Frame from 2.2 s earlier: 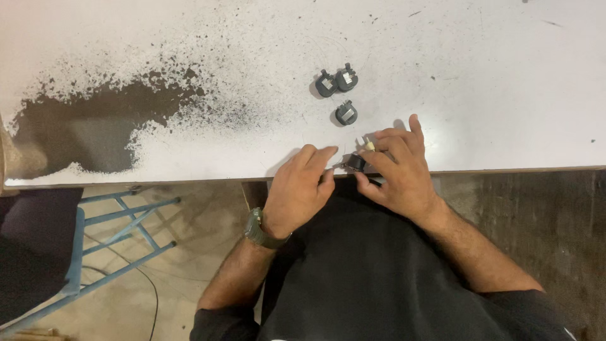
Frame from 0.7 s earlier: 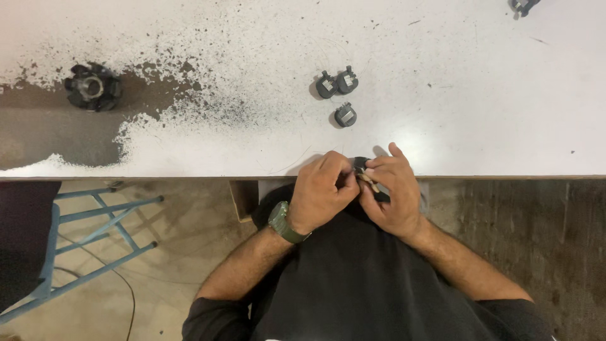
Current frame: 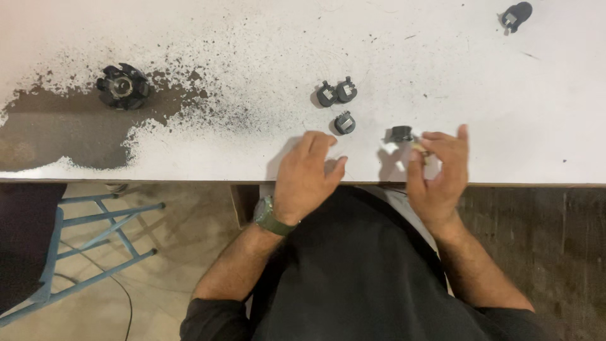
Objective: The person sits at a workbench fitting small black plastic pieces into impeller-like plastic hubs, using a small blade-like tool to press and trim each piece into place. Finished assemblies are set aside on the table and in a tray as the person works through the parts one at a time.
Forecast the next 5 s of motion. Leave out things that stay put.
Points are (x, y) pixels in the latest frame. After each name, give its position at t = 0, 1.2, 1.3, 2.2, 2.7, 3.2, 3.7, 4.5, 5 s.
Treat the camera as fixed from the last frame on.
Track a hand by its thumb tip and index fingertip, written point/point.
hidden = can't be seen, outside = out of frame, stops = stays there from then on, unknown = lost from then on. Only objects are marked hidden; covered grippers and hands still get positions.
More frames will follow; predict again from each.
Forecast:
small blade tool with taped handle: (419, 148) (375, 148) (378, 145) (372, 186) (366, 187) (369, 187) (373, 149) (371, 153) (370, 191)
small black plastic bobbin: (401, 134) (481, 75) stops
small black plastic bobbin: (345, 123) (363, 161) (362, 160) (362, 162) (358, 163) (361, 161) (359, 163) (359, 168) (361, 170)
left hand: (343, 162)/(333, 145) (349, 175)/(356, 162) (348, 172)/(349, 164) (353, 174)/(355, 166) (348, 173)/(349, 167) (346, 176)/(348, 168) (343, 170)/(343, 163) (344, 171)/(339, 166) (351, 176)/(344, 174)
right hand: (412, 151)/(419, 145) (358, 176)/(368, 155) (361, 176)/(370, 155) (363, 184)/(368, 176) (361, 185)/(363, 184) (364, 181)/(362, 176) (358, 174)/(366, 155) (356, 180)/(364, 161) (362, 188)/(368, 180)

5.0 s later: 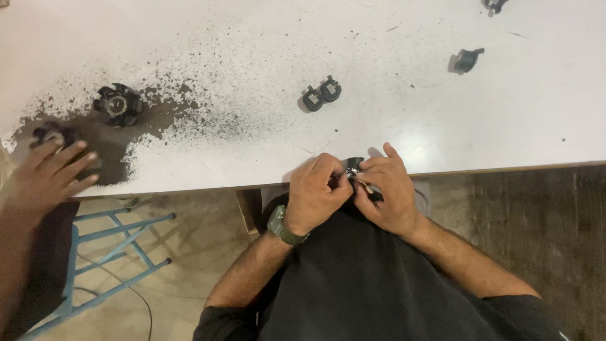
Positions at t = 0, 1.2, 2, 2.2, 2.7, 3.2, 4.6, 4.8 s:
small blade tool with taped handle: (365, 187) (366, 135) (366, 137) (368, 159) (363, 176) (362, 176) (368, 133) (362, 139)
small black plastic bobbin: (353, 167) (453, 25) stops
small black plastic bobbin: (312, 99) (343, 150) (347, 157) stops
left hand: (345, 174)/(337, 172) (352, 160)/(339, 139) (338, 173)/(335, 162) (345, 175)/(337, 160) (336, 169)/(337, 162) (340, 164)/(338, 158) (335, 167)/(331, 140) (331, 163)/(330, 155)
right hand: (358, 184)/(362, 176) (358, 173)/(360, 144) (351, 170)/(359, 147) (363, 174)/(362, 165) (355, 177)/(356, 166) (353, 176)/(356, 169) (354, 167)/(359, 143) (349, 167)/(355, 148)

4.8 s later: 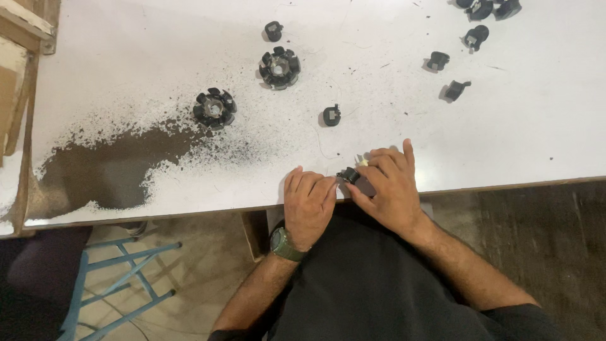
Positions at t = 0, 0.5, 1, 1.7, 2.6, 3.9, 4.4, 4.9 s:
small blade tool with taped handle: (363, 162) (364, 165) (368, 200) (371, 196) (373, 155) (368, 197) (370, 209) (369, 193)
small black plastic bobbin: (349, 175) (353, 181) (353, 180) (355, 177) (458, 115) stops
small black plastic bobbin: (331, 116) (331, 116) (331, 116) (331, 116) (352, 165) (353, 175) stops
left hand: (335, 184)/(334, 177) (338, 183)/(335, 178) (345, 191)/(338, 190) (346, 191)/(341, 185) (360, 173)/(352, 161) (347, 188)/(348, 184) (343, 187)/(344, 184) (342, 189)/(344, 184)
right hand: (352, 188)/(357, 170) (354, 193)/(358, 174) (362, 201)/(363, 191) (366, 192)/(364, 184) (359, 184)/(363, 159) (360, 195)/(361, 189) (361, 198)/(361, 196) (361, 193)/(354, 190)

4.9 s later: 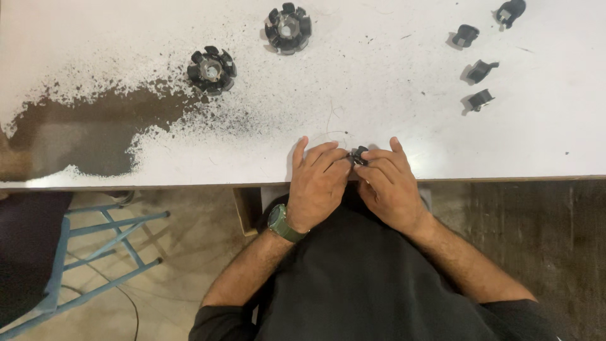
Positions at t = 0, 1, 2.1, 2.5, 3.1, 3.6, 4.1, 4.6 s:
small blade tool with taped handle: (374, 176) (373, 144) (378, 186) (378, 187) (411, 134) (423, 135) (413, 133) (381, 140)
small black plastic bobbin: (359, 155) (361, 159) (366, 166) (366, 165) (466, 65) stops
small black plastic bobbin: outside outside outside outside outside outside (358, 82) (368, 157)
left hand: (346, 170)/(348, 165) (351, 167)/(351, 163) (355, 172)/(350, 170) (356, 172)/(351, 170) (343, 142)/(333, 106) outside (361, 104)/(358, 90) (352, 170)/(346, 150)
right hand: (364, 176)/(359, 172) (361, 172)/(368, 152) (370, 181)/(375, 176) (370, 182)/(374, 177) (413, 141)/(420, 133) (422, 146)/(439, 132) (418, 147)/(412, 138) (361, 170)/(374, 145)

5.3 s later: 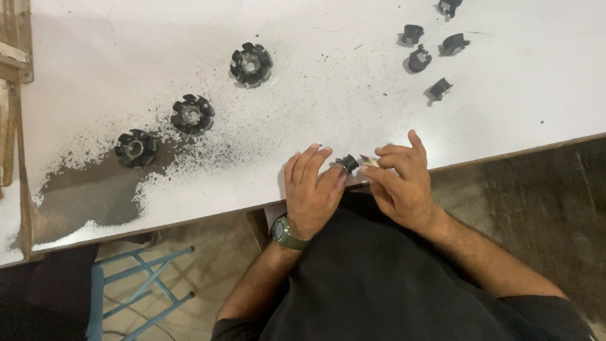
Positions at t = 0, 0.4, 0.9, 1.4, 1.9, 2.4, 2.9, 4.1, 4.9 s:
small blade tool with taped handle: (369, 163) (363, 182) (363, 182) (362, 190) (366, 168) (360, 146) (357, 152) (359, 152) (362, 183)
left hand: (341, 174)/(337, 167) (339, 176)/(338, 168) (341, 173)/(340, 168) (338, 176)/(337, 170) (333, 173)/(329, 162) (332, 172)/(329, 166) (328, 176)/(325, 171) (332, 176)/(326, 174) (341, 179)/(334, 178)
right hand: (372, 177)/(363, 171) (358, 184)/(358, 171) (357, 183)/(356, 173) (358, 184)/(354, 180) (367, 173)/(354, 171) (351, 176)/(353, 157) (348, 183)/(349, 162) (353, 180)/(350, 159) (358, 185)/(359, 173)

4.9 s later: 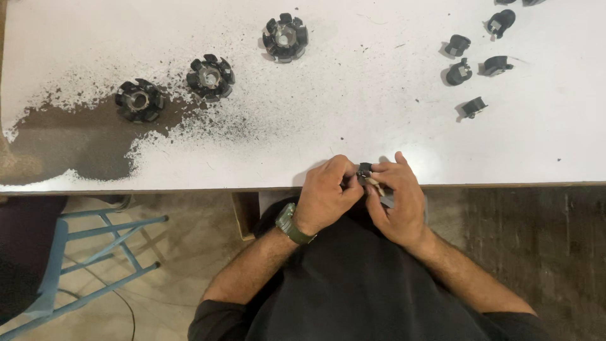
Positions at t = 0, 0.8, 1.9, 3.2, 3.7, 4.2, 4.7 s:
small blade tool with taped handle: (375, 185) (460, 134) (316, 205) (382, 162) (377, 170) stops
small black plastic bobbin: (364, 171) (434, 114) hidden hidden hidden hidden hidden
black impeller-like hub: (285, 37) (285, 37) (285, 37) (358, 163) (353, 161) (356, 160) (360, 161)
left hand: (355, 177)/(348, 174) (354, 163)/(351, 162) (285, 117)/(273, 88) (360, 168)/(356, 152) (354, 165)/(354, 154) (360, 169)/(359, 160) (359, 162)/(355, 159)
right hand: (369, 187)/(375, 174) (452, 137)/(463, 129) (317, 213)/(313, 202) (377, 163)/(384, 155) (373, 170)/(377, 160) (371, 167)/(374, 158) (378, 171)/(383, 162)

